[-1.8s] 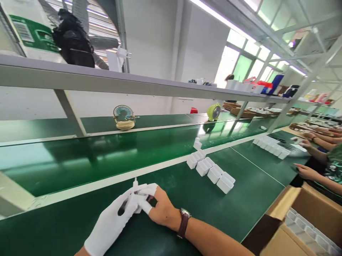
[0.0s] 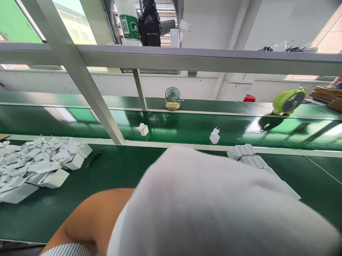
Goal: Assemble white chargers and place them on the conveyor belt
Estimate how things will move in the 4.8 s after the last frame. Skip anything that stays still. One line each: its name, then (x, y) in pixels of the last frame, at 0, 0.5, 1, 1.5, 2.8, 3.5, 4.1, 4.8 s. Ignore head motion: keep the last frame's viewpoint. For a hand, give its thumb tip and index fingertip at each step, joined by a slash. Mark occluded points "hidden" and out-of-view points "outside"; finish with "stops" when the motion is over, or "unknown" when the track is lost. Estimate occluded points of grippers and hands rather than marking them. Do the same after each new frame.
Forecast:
white charger shell: hidden hidden hidden hidden (198, 148) (179, 156) (181, 158) (181, 158)

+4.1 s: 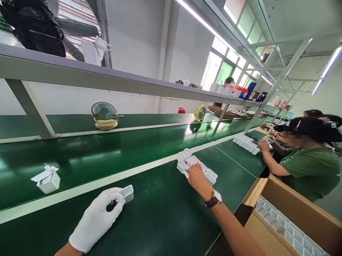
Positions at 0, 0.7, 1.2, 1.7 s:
right hand: (189, 173)/(187, 172) (185, 154)/(187, 151) (182, 153)/(184, 150) unknown

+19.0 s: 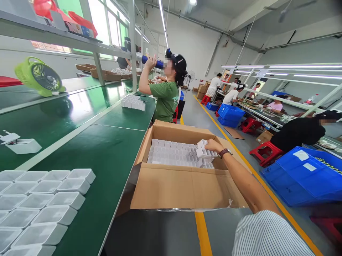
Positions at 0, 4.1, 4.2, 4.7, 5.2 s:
white charger shell: hidden (158, 160) (127, 195) outside outside
right hand: (202, 147)/(206, 146) (158, 166)/(147, 165) (138, 188)/(123, 193) outside outside

